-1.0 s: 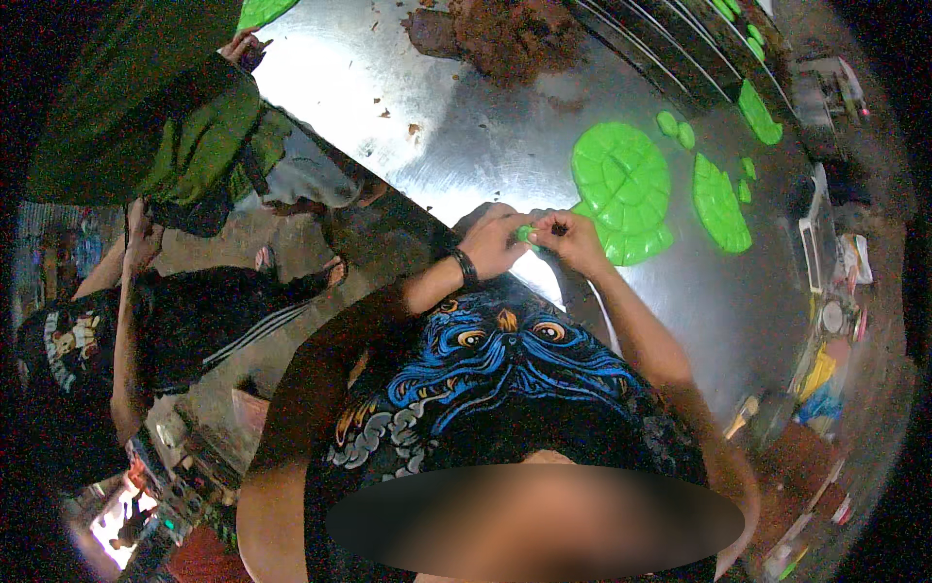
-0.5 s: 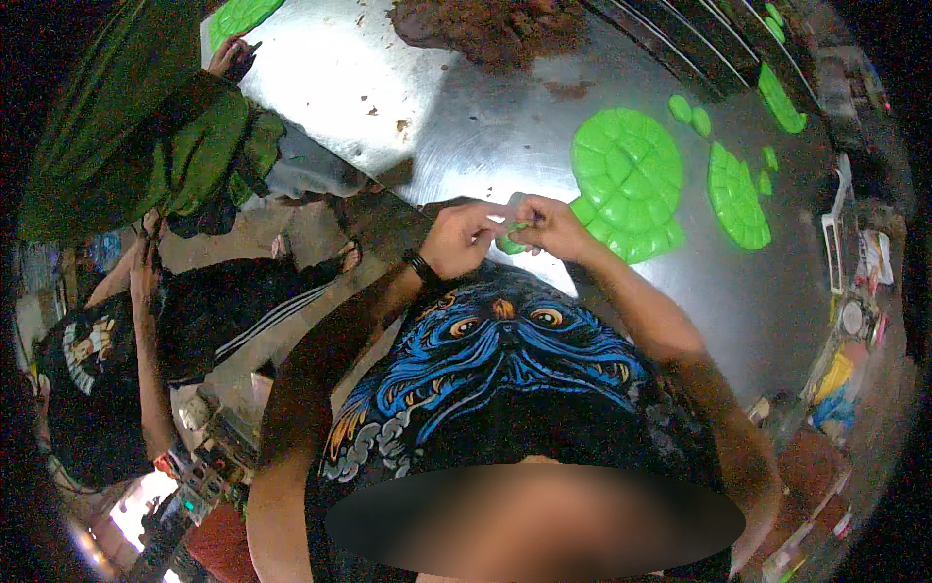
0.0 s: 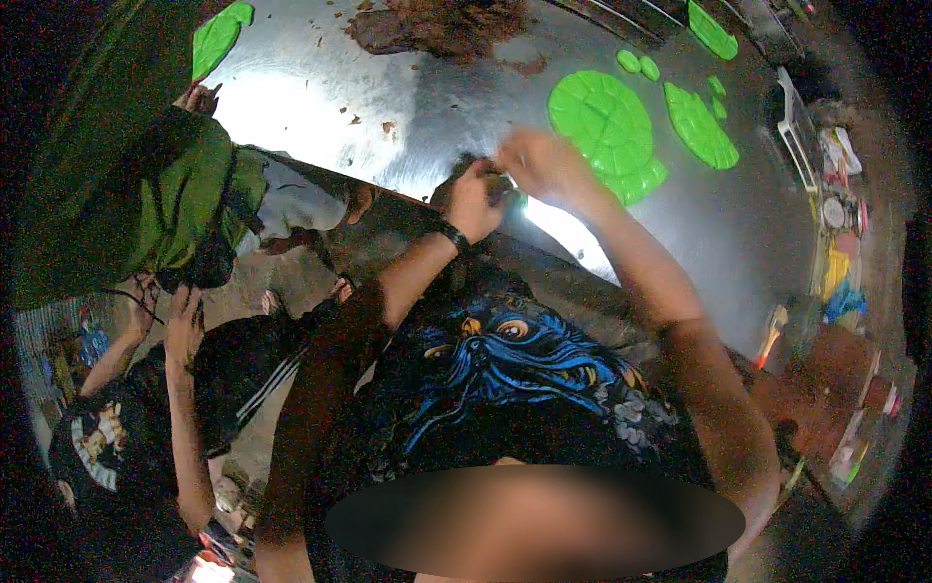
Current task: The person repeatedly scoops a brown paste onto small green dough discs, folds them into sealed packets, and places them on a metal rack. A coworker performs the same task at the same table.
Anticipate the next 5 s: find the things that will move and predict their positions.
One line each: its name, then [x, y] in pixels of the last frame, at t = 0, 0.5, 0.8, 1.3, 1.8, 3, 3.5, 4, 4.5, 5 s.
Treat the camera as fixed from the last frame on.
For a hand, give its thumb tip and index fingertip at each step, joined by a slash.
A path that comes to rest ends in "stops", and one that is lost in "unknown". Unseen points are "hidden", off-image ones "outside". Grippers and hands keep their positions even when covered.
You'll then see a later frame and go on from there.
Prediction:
small green dough piece: [511, 194] [501, 207] [589, 99] [606, 49] stops
small green dough piece: [575, 165] [575, 165] [582, 170] [547, 134] hidden [416, 218] [418, 211] [439, 85] [525, 91] [471, 145]
pinch of brown paste: hidden hidden hidden hidden hidden hidden [482, 63] [482, 53] [512, 70] [478, 137]
left hand: [500, 194]/[502, 188] [441, 151]/[444, 150] [552, 174]/[546, 161] [509, 138]/[507, 150] [478, 144]/[485, 143] [403, 236]/[406, 225] [399, 206]/[420, 202] [432, 81]/[437, 85] [499, 84]/[503, 82] [441, 111]/[485, 117]
right hand: [508, 159]/[512, 148] [503, 201]/[503, 178] [616, 109]/[613, 85] [554, 135]/[548, 118] [579, 174]/[589, 149] [523, 41]/[519, 23] [490, 73]/[476, 46] [495, 56]/[483, 50] [531, 93]/[518, 79] [478, 151]/[477, 136]

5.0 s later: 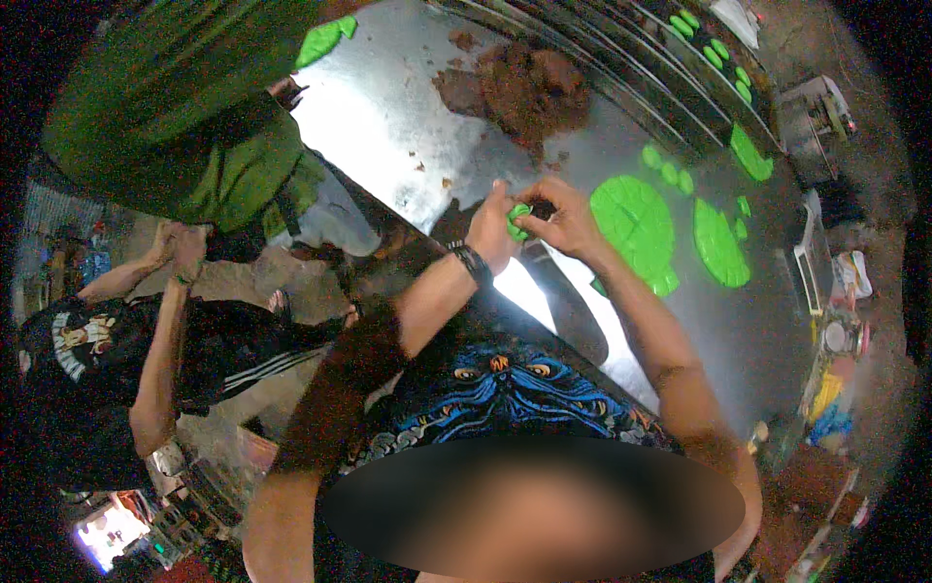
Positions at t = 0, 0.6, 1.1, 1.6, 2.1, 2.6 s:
small green dough piece: [518, 222] [544, 301] [547, 287] [642, 346] [631, 346] [754, 209]
left hand: [498, 183]/[533, 199] [535, 297]/[540, 287] [545, 289]/[548, 277] [509, 284]/[512, 280] [561, 270]/[557, 258] [620, 287]/[601, 275]
right hand: [520, 228]/[523, 215] [550, 310]/[552, 296] [552, 294]/[553, 284] [665, 337]/[670, 325] [657, 307]/[675, 304] [748, 237]/[760, 226]

